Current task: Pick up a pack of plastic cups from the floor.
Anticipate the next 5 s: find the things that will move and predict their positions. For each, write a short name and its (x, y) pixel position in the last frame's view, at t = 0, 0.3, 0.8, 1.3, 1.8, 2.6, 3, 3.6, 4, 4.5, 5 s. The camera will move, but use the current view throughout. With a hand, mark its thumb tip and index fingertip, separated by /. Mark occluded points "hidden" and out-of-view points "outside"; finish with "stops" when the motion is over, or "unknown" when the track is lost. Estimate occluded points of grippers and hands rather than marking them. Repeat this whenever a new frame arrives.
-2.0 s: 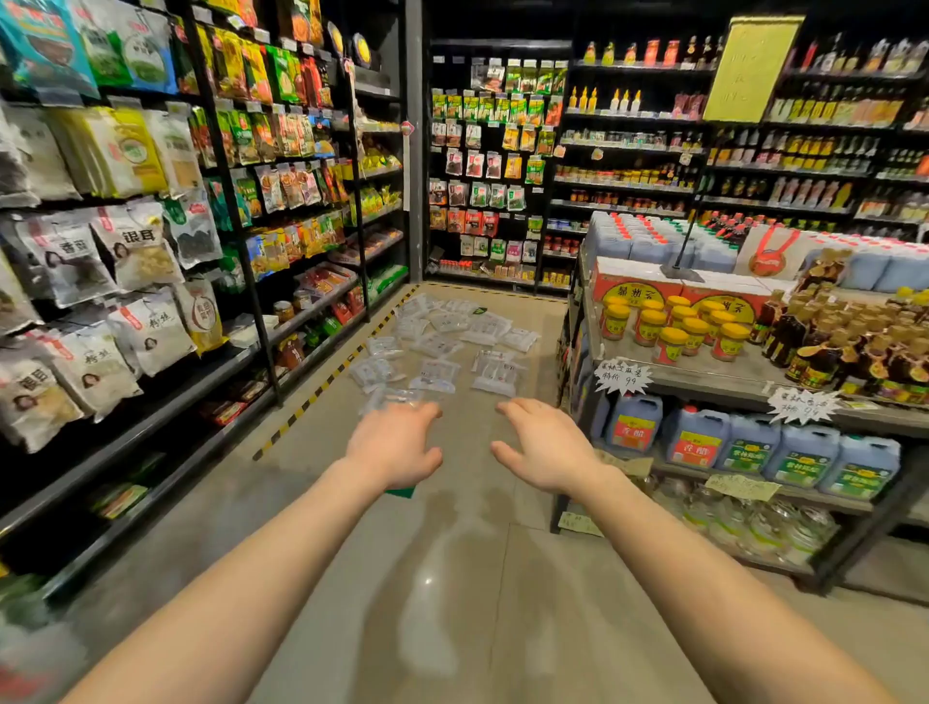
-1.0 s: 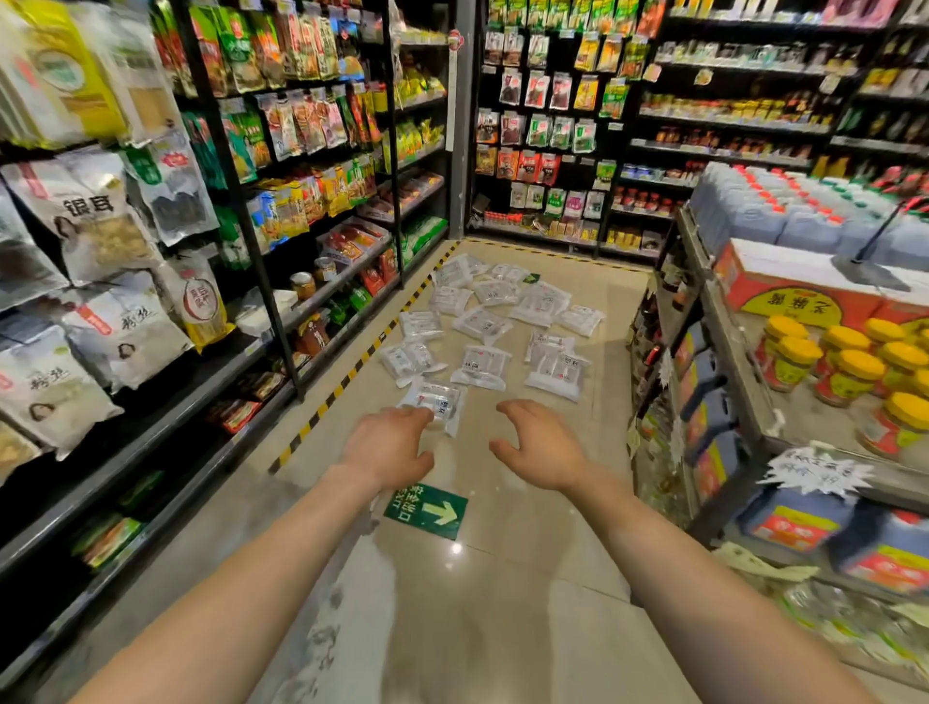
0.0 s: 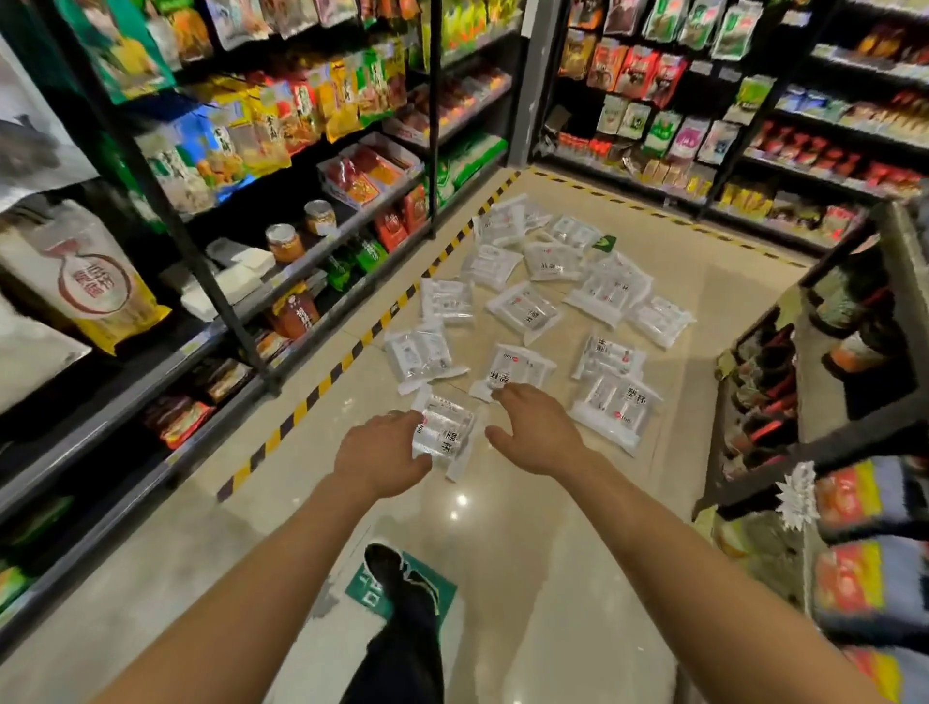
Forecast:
clear pack of plastic cups: (443, 428) (443, 428) (443, 428) (443, 428) (427, 418) (393, 214) (361, 129) (228, 319) hidden hidden hidden
left hand: (430, 450)/(423, 412) (407, 370)/(399, 353) (391, 389)/(376, 388) (421, 432)/(403, 433) (418, 427)/(396, 434) (361, 204)/(326, 194) (310, 122)/(249, 106) (164, 375)/(9, 437) unknown
right hand: (488, 426)/(494, 389) (451, 353)/(456, 332) (423, 365)/(421, 352) (452, 403)/(446, 390) (442, 399)/(444, 384) (420, 194)/(428, 178) (387, 99)/(376, 74) (206, 233)/(130, 178) unknown

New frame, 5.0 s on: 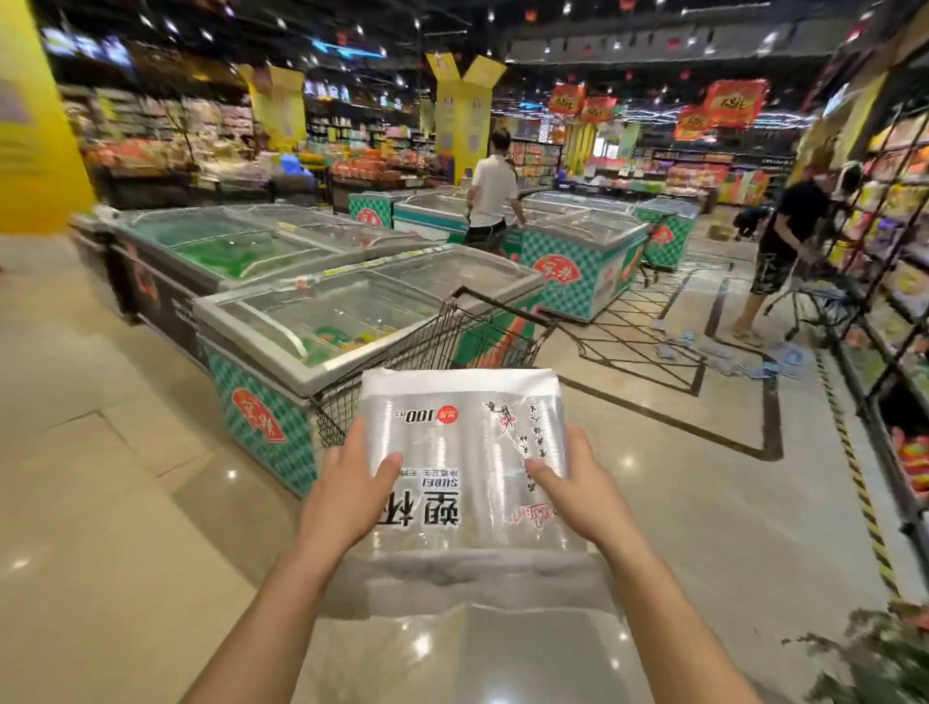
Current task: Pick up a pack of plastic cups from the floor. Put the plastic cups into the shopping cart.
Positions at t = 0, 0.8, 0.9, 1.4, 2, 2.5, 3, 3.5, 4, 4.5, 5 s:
clear pack of plastic cups: (464, 479) (410, 324) (403, 319) (387, 330) (390, 387) (378, 415) (378, 420) (376, 413) (376, 413) hidden hidden
left hand: (397, 449)/(371, 402) (373, 319)/(355, 306) (367, 318)/(350, 305) (360, 337)/(337, 328) (370, 394)/(348, 390) (363, 426)/(340, 419) (367, 425)/(349, 424) (351, 355)/(332, 353) (291, 317)/(255, 310) (190, 642)/outside unknown
right hand: (528, 460)/(548, 427) (438, 313)/(451, 301) (428, 308)/(440, 297) (402, 326)/(407, 317) (405, 381)/(410, 375) (393, 409)/(396, 399) (392, 417)/(389, 406) (372, 345)/(365, 337) (308, 306)/(289, 293) (162, 527)/(70, 518) unknown

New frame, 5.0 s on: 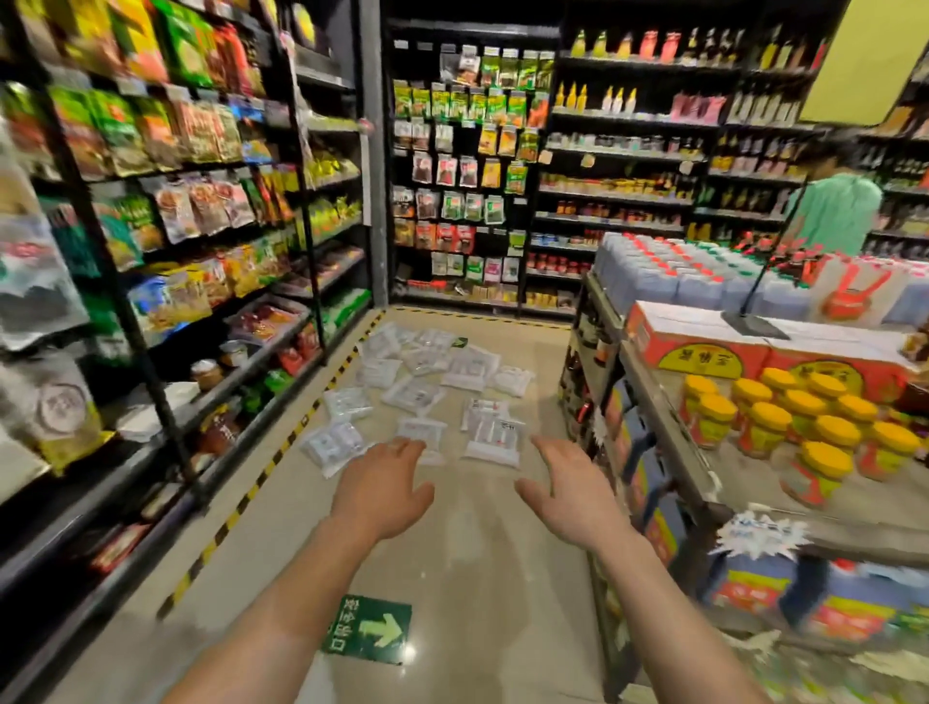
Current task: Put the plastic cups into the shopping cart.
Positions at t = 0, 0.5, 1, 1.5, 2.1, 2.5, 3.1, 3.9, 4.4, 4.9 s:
clear pack of plastic cups: (421, 437) (421, 437) (421, 437) (421, 437) (421, 437) (421, 437) (420, 415) (463, 242) (498, 239) (536, 297)
left hand: (435, 481)/(424, 435) (407, 350)/(401, 332) (391, 305)/(392, 294) (408, 307)/(406, 301) (414, 360)/(410, 361) (408, 415)/(403, 412) (408, 408)/(401, 399) (449, 230)/(443, 223) (488, 220)/(492, 212) (536, 258)/(556, 249)
right hand: (517, 474)/(534, 431) (461, 353)/(471, 333) (428, 306)/(438, 297) (439, 313)/(445, 308) (437, 361)/(445, 364) (434, 418)/(444, 414) (434, 410)/(448, 406) (480, 236)/(497, 233) (509, 225)/(533, 227) (540, 273)/(568, 280)

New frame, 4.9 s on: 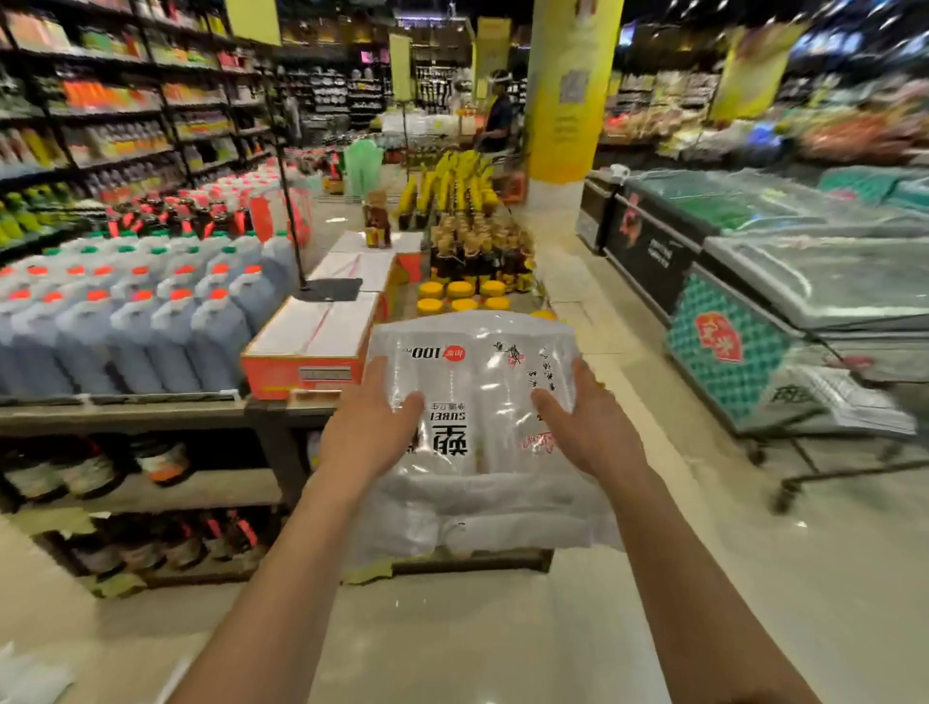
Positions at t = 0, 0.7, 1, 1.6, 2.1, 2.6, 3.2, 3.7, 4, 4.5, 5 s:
clear pack of plastic cups: (476, 433) outside outside outside outside outside (900, 349) (865, 376) stops
left hand: (416, 390)/(385, 351) (922, 379)/(882, 343) outside outside outside outside/(925, 292) (886, 328)/(864, 317) (856, 360)/(834, 349) (859, 362)/(836, 352) (885, 303)/(863, 301) (917, 258)/(883, 252)
right hand: (537, 385)/(581, 350) outside outside outside outside outside outside (892, 354)/(891, 356) (894, 355)/(890, 355) (907, 300)/(895, 297) (916, 250)/(891, 245)

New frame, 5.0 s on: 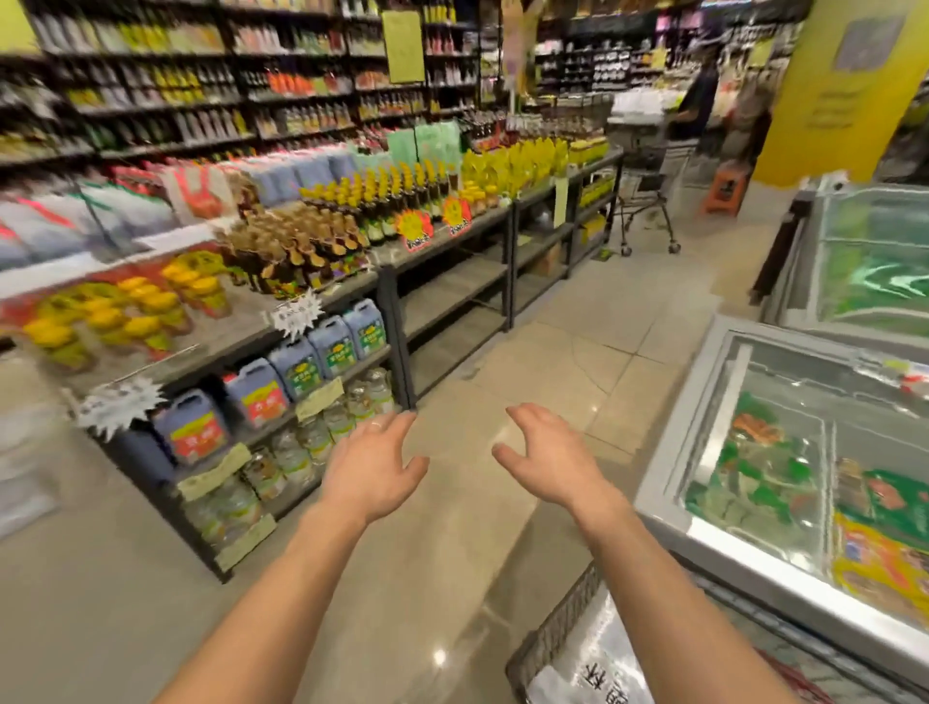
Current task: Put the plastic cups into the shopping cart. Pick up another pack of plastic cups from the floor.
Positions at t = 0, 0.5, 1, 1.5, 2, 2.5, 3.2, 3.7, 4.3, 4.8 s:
left hand: (425, 455)/(413, 411) outside outside outside outside outside outside outside outside outside
right hand: (496, 443)/(511, 411) outside outside outside outside outside outside outside outside outside

